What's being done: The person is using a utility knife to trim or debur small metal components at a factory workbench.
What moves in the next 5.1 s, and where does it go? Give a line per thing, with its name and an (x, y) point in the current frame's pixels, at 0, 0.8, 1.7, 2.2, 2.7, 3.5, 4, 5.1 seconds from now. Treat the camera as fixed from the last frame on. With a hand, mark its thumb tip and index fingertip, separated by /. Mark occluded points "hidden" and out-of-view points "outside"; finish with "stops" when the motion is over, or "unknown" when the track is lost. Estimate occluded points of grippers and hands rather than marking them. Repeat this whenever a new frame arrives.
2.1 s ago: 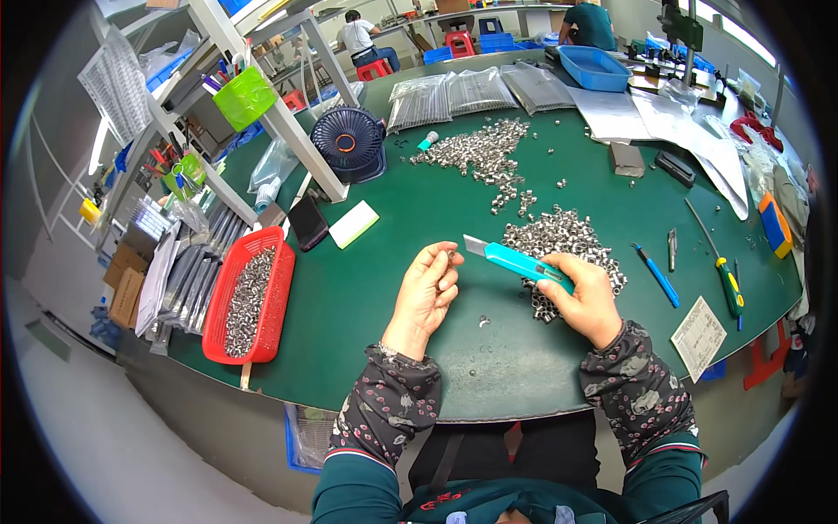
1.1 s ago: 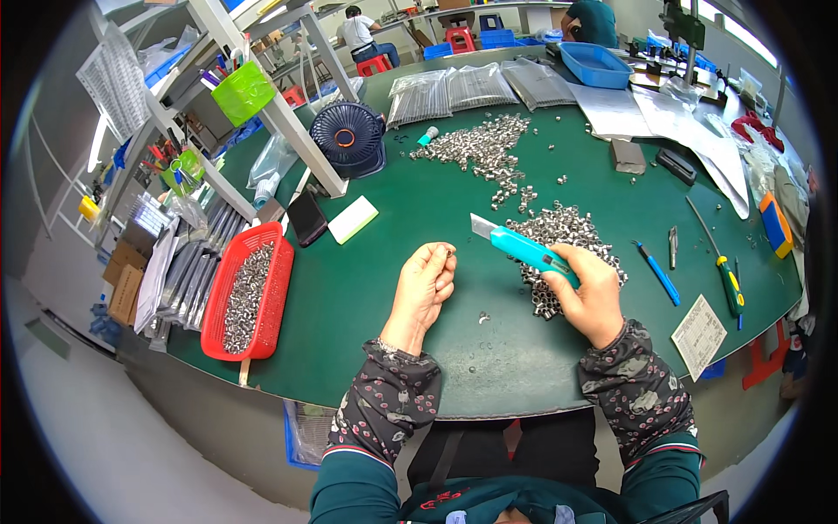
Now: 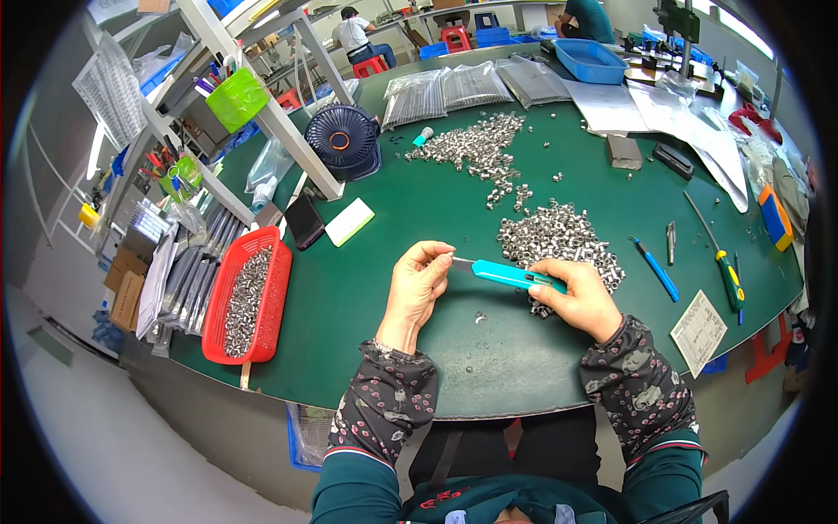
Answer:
teal utility knife: (508, 275) (531, 229) (521, 246) (508, 271) (506, 272) stops
small silver metal component: (449, 255) hidden (466, 260) (447, 250) (448, 255) (447, 258) (447, 258) (453, 282)
left hand: (447, 256)/(446, 249) (485, 275)/(482, 272) (459, 258)/(463, 254) (437, 247)/(445, 245) (439, 247)/(451, 251) (441, 246)/(451, 257) (439, 244)/(448, 261) (455, 271)/(449, 287)
right hand: (531, 296)/(531, 277) (550, 258)/(560, 232) (542, 270)/(550, 245) (531, 289)/(530, 271) (532, 291)/(532, 273) (533, 289)/(536, 267) (532, 291)/(535, 270) (547, 288)/(541, 262)

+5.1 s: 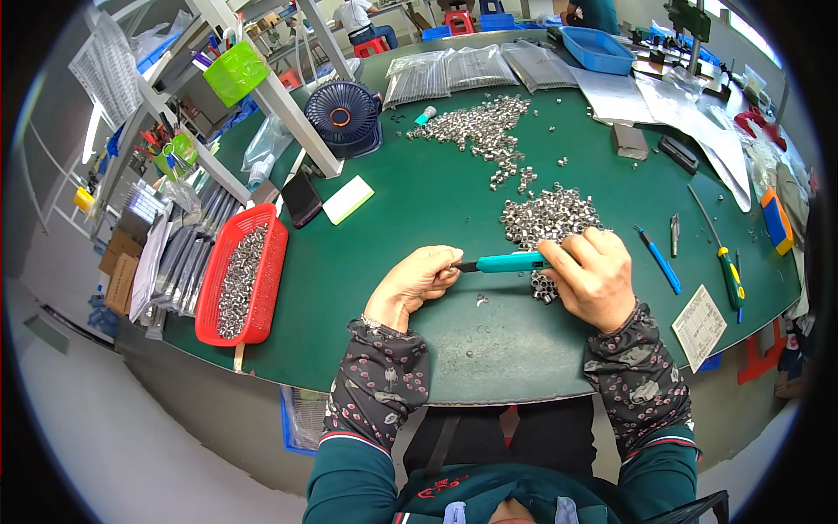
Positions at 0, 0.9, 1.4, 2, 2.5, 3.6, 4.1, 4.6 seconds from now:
teal utility knife: (511, 262) (511, 258) (518, 236) (510, 252) (508, 260) (513, 248) (508, 256) (535, 215)
small silver metal component: (454, 265) (450, 238) (441, 227) stops
left hand: (456, 253)/(450, 269) (445, 232)/(449, 231) (430, 224)/(440, 228) (431, 224)/(445, 223) (431, 223)/(443, 224) (436, 224)/(446, 222) (440, 229)/(445, 223) (435, 228)/(442, 228)
right hand: (551, 274)/(547, 247) (537, 275)/(538, 258) (549, 262)/(555, 235) (535, 275)/(539, 250) (533, 278)/(530, 262) (536, 272)/(542, 246) (533, 276)/(535, 255) (557, 246)/(566, 220)

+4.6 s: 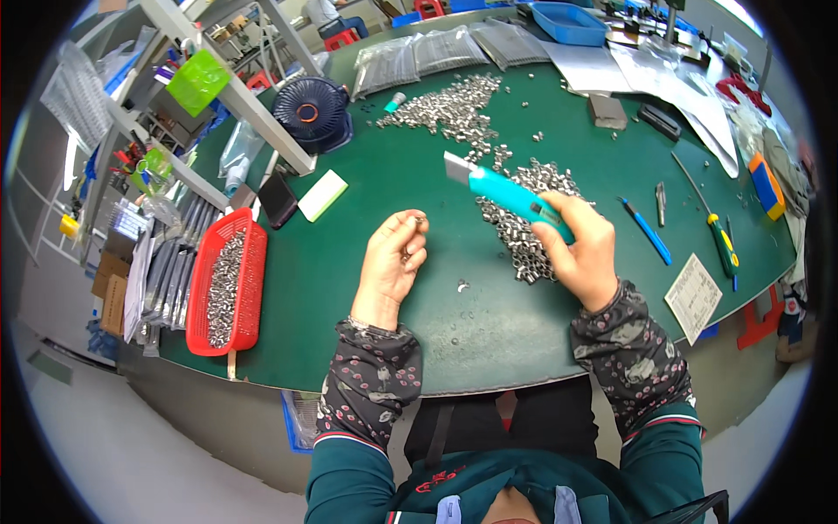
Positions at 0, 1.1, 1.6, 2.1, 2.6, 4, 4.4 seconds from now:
teal utility knife: (511, 196) (505, 213) (490, 239) (491, 240) (500, 221) (495, 229) (491, 239)
small silver metal component: (419, 220) (436, 229) (424, 219) (429, 227) (419, 221) stops
left hand: (411, 218)/(419, 217) (431, 225)/(431, 225) (416, 216)/(423, 209) (423, 224)/(432, 224) (412, 217)/(422, 213) stops
right hand: (536, 226)/(544, 199) (529, 239)/(536, 214) (516, 255)/(515, 239) (520, 257)/(524, 233) (526, 243)/(531, 219) (520, 249)/(524, 226) (517, 256)/(518, 235)

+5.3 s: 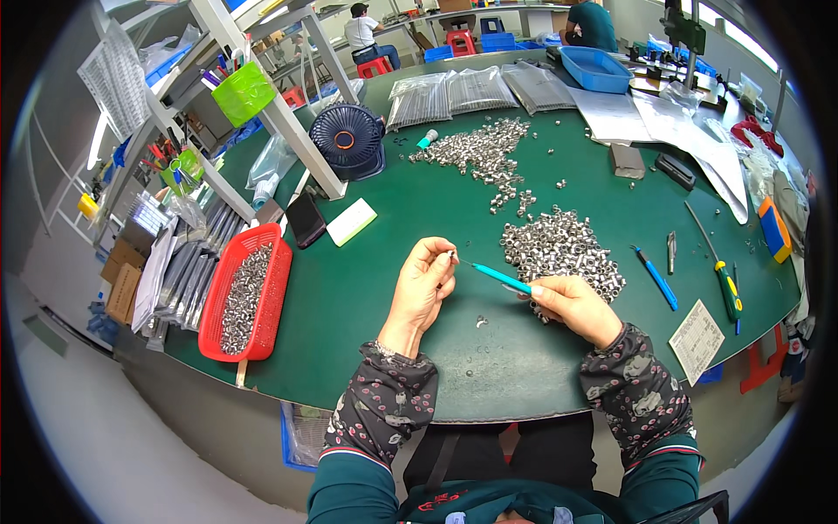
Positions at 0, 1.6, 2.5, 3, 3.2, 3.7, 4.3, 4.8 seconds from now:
teal utility knife: (505, 279) (513, 273) (517, 260) (514, 267) (515, 266) (505, 279) stops
small silver metal component: (452, 255) (452, 255) (445, 251) (444, 251) (443, 251) (445, 257) (447, 264) (449, 273)
left hand: (445, 254)/(449, 248) (444, 252)/(449, 247) (439, 250)/(448, 247) (432, 247)/(446, 247) (430, 246)/(446, 247) (432, 246)/(451, 253) (441, 247)/(450, 268) (449, 256)/(441, 282)
right hand: (532, 296)/(525, 304) (540, 290)/(538, 274) (544, 287)/(547, 261) (539, 291)/(545, 265) (540, 289)/(546, 263) (532, 297)/(535, 273) (533, 299)/(533, 279) (537, 300)/(538, 273)

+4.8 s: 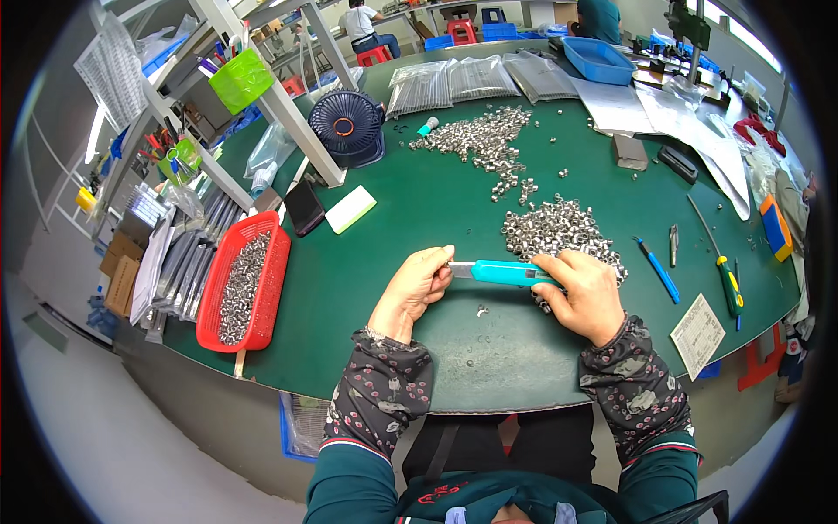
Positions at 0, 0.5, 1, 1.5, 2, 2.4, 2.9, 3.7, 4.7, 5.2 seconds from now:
teal utility knife: (505, 272) (511, 261) (531, 227) (530, 229) (532, 231) (530, 233) (528, 229) (509, 266) stops
small silver metal component: hidden hidden hidden hidden hidden hidden (528, 299) (451, 247) stops
left hand: (449, 245)/(441, 271) (446, 245)/(439, 273) (516, 294)/(515, 288) (530, 303)/(534, 291) (524, 313)/(530, 305) (523, 316)/(529, 305) (525, 304)/(517, 296) (441, 241)/(448, 238) (442, 238)/(450, 233) (443, 237)/(453, 233)
right hand: (539, 290)/(540, 263) (549, 280)/(549, 253) (557, 255)/(564, 228) (555, 257)/(564, 232) (555, 259)/(563, 231) (555, 260)/(563, 233) (553, 256)/(560, 229) (535, 288)/(534, 265) (541, 281)/(543, 257) (538, 284)/(541, 258)

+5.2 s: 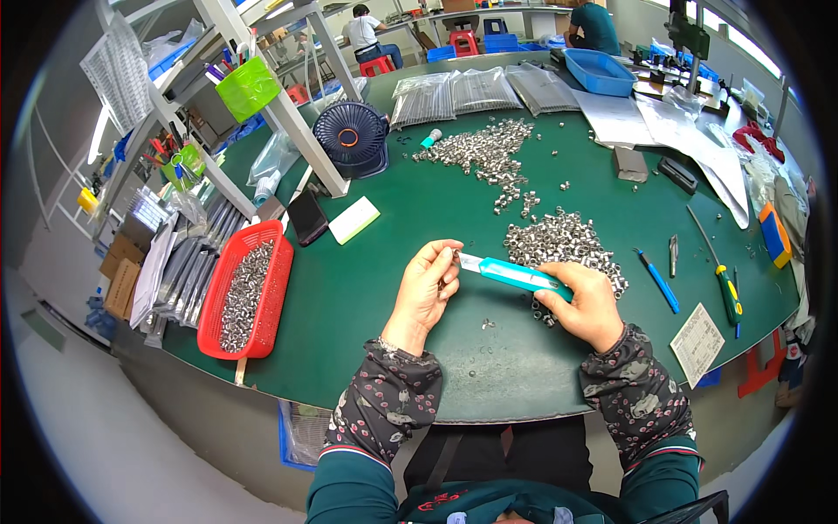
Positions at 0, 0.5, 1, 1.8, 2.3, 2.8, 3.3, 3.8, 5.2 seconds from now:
teal utility knife: (515, 274) (523, 264) (526, 261) (526, 262) (529, 249) (527, 250) (522, 266) (519, 268) (511, 278)
left hand: (447, 248)/(457, 245) (444, 246)/(455, 252) (446, 247)/(457, 244) (453, 252)/(458, 248) (504, 285)/(501, 284) (527, 317)/(529, 307) (445, 251)/(455, 250) (443, 247)/(458, 250) (445, 248)/(455, 259)
right hand: (540, 295)/(543, 270) (545, 289)/(550, 262) (548, 284)/(553, 259) (547, 286)/(553, 259) (551, 272)/(558, 248) (548, 274)/(555, 250) (545, 287)/(548, 264) (544, 290)/(544, 266) (538, 296)/(539, 273)

